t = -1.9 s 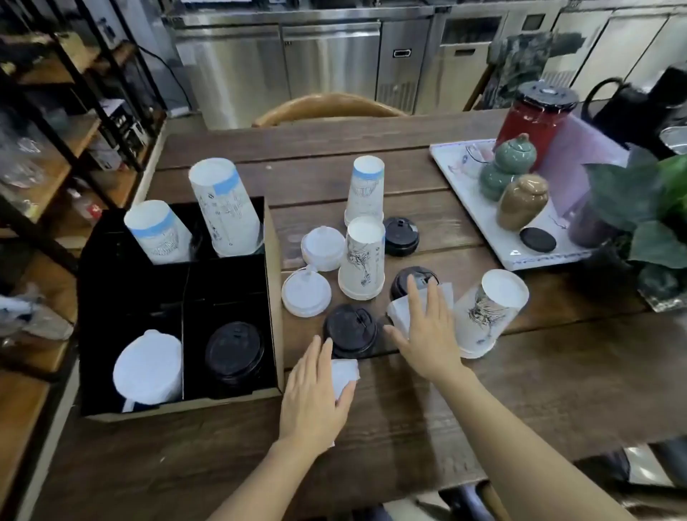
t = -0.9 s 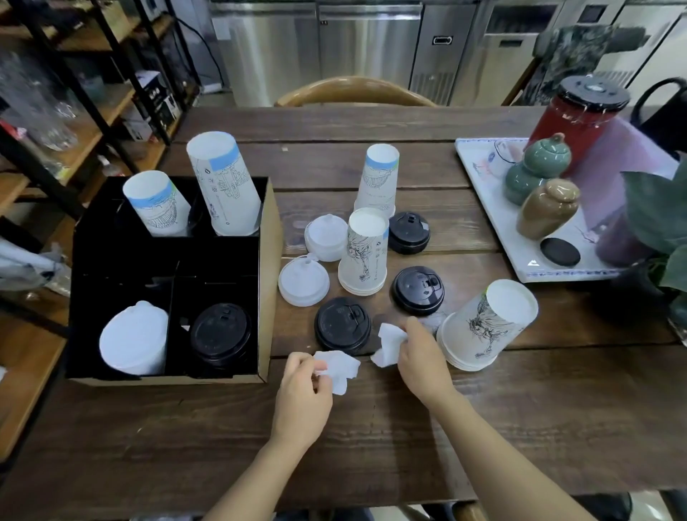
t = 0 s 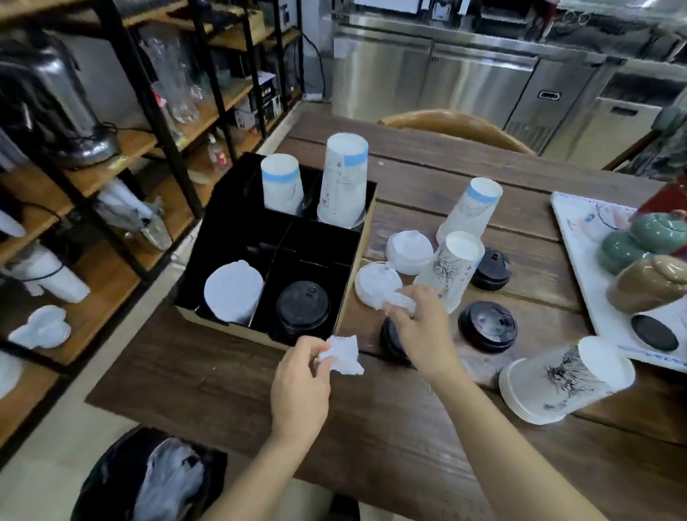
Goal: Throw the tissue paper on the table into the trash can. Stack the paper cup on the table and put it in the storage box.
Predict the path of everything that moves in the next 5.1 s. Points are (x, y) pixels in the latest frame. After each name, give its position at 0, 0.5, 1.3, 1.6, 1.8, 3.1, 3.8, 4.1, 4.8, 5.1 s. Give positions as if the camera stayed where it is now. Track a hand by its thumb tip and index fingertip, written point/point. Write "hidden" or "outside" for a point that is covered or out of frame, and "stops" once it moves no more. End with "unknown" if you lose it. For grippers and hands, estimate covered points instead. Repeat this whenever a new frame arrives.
small white tissue: (342, 354) (15, 452) (82, 513) outside outside hidden hidden hidden hidden hidden
larger white tissue: (400, 302) (97, 403) (107, 500) (45, 513) (45, 513) hidden hidden hidden hidden hidden
white paper cup stack with ink drawing: (449, 272) (449, 272) (449, 272) (449, 272) (449, 272) (449, 272) (451, 274) (462, 262) (458, 280) (454, 284)
left hand: (329, 353)/(330, 348) (46, 442)/(36, 443) (108, 518)/(89, 512) (60, 511)/(34, 502) outside (396, 263)/(380, 221) (458, 282)/(473, 233) (461, 266)/(480, 216) (455, 280)/(473, 241) (443, 290)/(458, 253)
right hand: (386, 300)/(388, 298) (158, 367)/(141, 351) (133, 497)/(146, 457) (81, 500)/(91, 447) (1, 494)/(9, 429) (411, 251)/(454, 208) (442, 270)/(466, 242) (454, 253)/(482, 229) (445, 274)/(477, 250) (439, 287)/(471, 270)

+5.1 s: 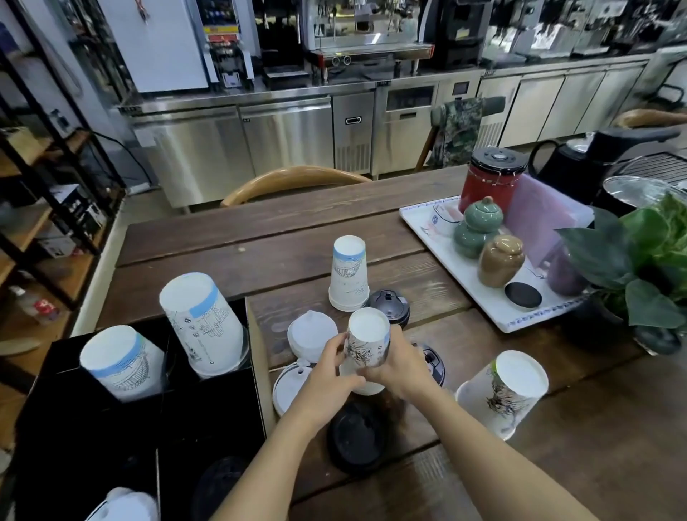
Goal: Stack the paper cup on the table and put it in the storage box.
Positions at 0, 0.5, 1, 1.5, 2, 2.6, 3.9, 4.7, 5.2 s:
white paper cup stack with ink drawing: (367, 344) (381, 303) (556, 305) (515, 388) (500, 388) (462, 351) (347, 213) (354, 251) (311, 161)
white paper cup stack with ink drawing: (502, 394) (502, 394) (502, 394) (502, 394) (497, 437) (460, 427) (356, 260) (355, 284) (305, 231)
paper cup stack with blue band: (349, 273) (349, 273) (349, 273) (349, 273) (349, 273) (349, 273) (349, 273) (355, 291) (300, 244)
left hand: (363, 380)/(356, 330) (378, 336)/(370, 286) (547, 342)/(552, 276) (506, 400)/(499, 372) (483, 370)/(464, 375) (426, 360)/(441, 361) (330, 222)/(338, 230) (331, 241)/(351, 249) (265, 166)/(281, 177)
right hand: (358, 371)/(375, 332) (367, 329)/(389, 291) (524, 337)/(556, 289) (510, 419)/(516, 358) (523, 383)/(492, 386) (499, 350)/(475, 362) (366, 216)/(350, 228) (370, 233)/(348, 259) (332, 158)/(301, 188)

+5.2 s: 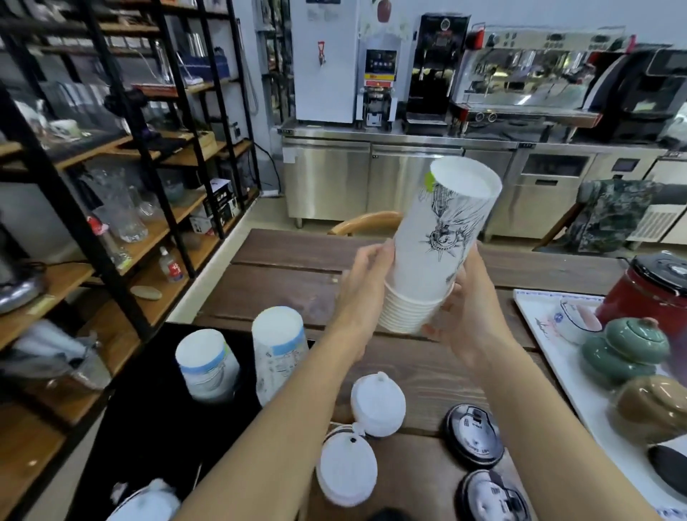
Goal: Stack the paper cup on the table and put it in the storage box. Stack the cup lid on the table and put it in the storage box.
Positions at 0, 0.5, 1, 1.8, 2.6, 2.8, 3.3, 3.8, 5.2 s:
white paper cup stack with ink drawing: (440, 234) (224, 188) (198, 270) (209, 340) (211, 350) stops
white paper cup stack with ink drawing: (411, 306) (167, 304) (155, 356) hidden hidden hidden hidden hidden hidden
paper cup stack with blue band: (404, 324) (127, 342) (128, 386) hidden hidden hidden hidden hidden hidden
black cup lid: (389, 515) (389, 515) (389, 515) (389, 515) (389, 515) (389, 515) (389, 515) outside (481, 496)
left hand: (394, 233)/(404, 244) (123, 195)/(179, 220) (120, 280)/(166, 291) (157, 295)/(169, 316) (184, 356)/(184, 339) (244, 359)/(263, 325) (261, 375)/(255, 324) outside/(381, 464) (487, 489)/(468, 473)
right hand: (465, 238)/(418, 255) (242, 204)/(221, 238) (201, 273)/(198, 297) (191, 369)/(219, 320) (242, 324)/(303, 308) (259, 353)/(326, 324) (269, 359)/(328, 329) (407, 461)/(443, 451) (505, 485)/(511, 503)

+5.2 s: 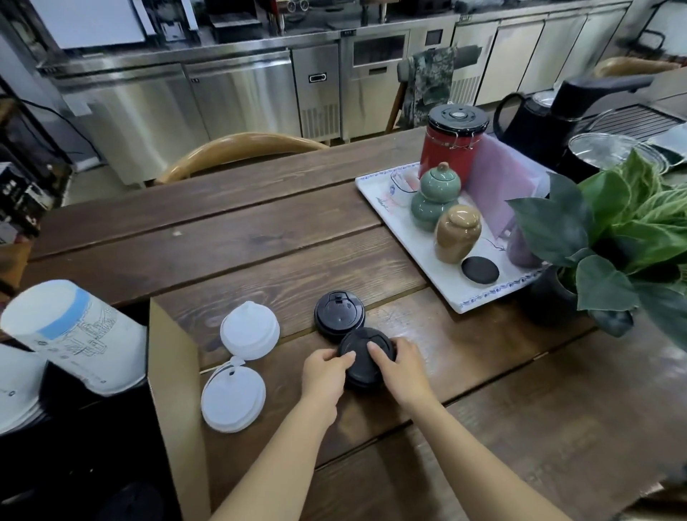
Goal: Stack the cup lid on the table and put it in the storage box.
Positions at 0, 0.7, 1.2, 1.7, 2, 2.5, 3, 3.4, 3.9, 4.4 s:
black cup lid: (365, 357) (361, 334) (337, 301) (339, 305) (334, 313) (255, 308) (40, 485) outside outside outside
black cup lid: (366, 376) (362, 352) hidden hidden hidden hidden hidden hidden hidden hidden
left hand: (352, 351)/(340, 347) (357, 329)/(352, 329) (329, 297)/(323, 306) (336, 295)/(330, 297) (333, 303)/(327, 308) (245, 299)/(257, 299) (6, 478)/(44, 466) (44, 518)/(81, 503) outside (16, 507)/(16, 478)
right hand: (366, 340)/(378, 350) (351, 323)/(364, 311) (326, 287)/(331, 283) (327, 301)/(334, 295) (325, 308)/(337, 291) (253, 296)/(263, 273) (60, 449)/(79, 417) (73, 509)/(101, 488) (84, 515)/(113, 486) (164, 424)/(152, 451)

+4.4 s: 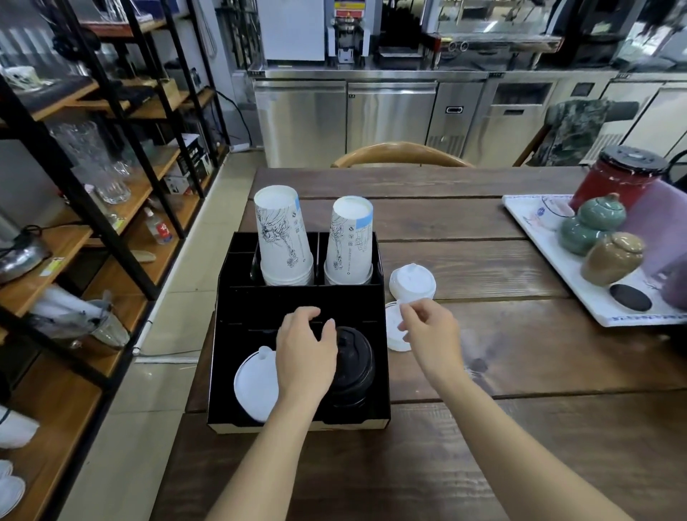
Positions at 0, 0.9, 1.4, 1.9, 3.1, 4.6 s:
white cup lid: (398, 327) (404, 316) (419, 313) (420, 270) (443, 270) (286, 326)
left hand: (329, 316)/(317, 304) (414, 314)/(383, 306) (410, 318)/(403, 318) (410, 278)/(405, 273) (436, 267)/(412, 264) (281, 309)/(280, 300)
right hand: (403, 305)/(397, 317) (410, 326)/(407, 318) (430, 309)/(430, 294) (430, 260)/(429, 259) (445, 258)/(440, 256) (301, 287)/(297, 304)

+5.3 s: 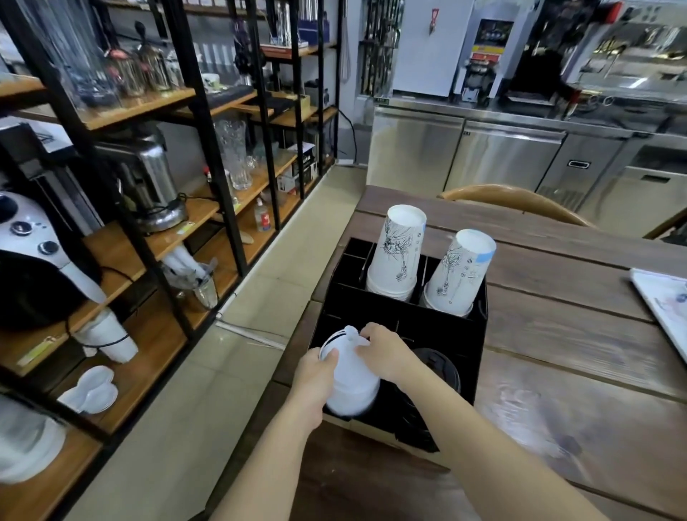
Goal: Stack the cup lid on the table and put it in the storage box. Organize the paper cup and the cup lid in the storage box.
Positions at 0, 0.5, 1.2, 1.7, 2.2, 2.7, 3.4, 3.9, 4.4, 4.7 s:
left hand: (333, 348)/(339, 353) (340, 354)/(342, 347) (488, 267)/(468, 244) (499, 264)/(469, 242) (478, 248)/(469, 241) (391, 211)/(385, 208) (404, 305)/(412, 300) (426, 354)/(416, 340) (435, 360)/(429, 352) (433, 361)/(421, 363)
right hand: (361, 343)/(362, 350) (366, 344)/(367, 339) (466, 293)/(484, 268) (452, 282)/(462, 258) (471, 276)/(486, 252) (408, 281)/(413, 228) (434, 313)/(439, 307) (435, 368)/(448, 365) (454, 366)/(463, 384) (451, 367)/(455, 382)

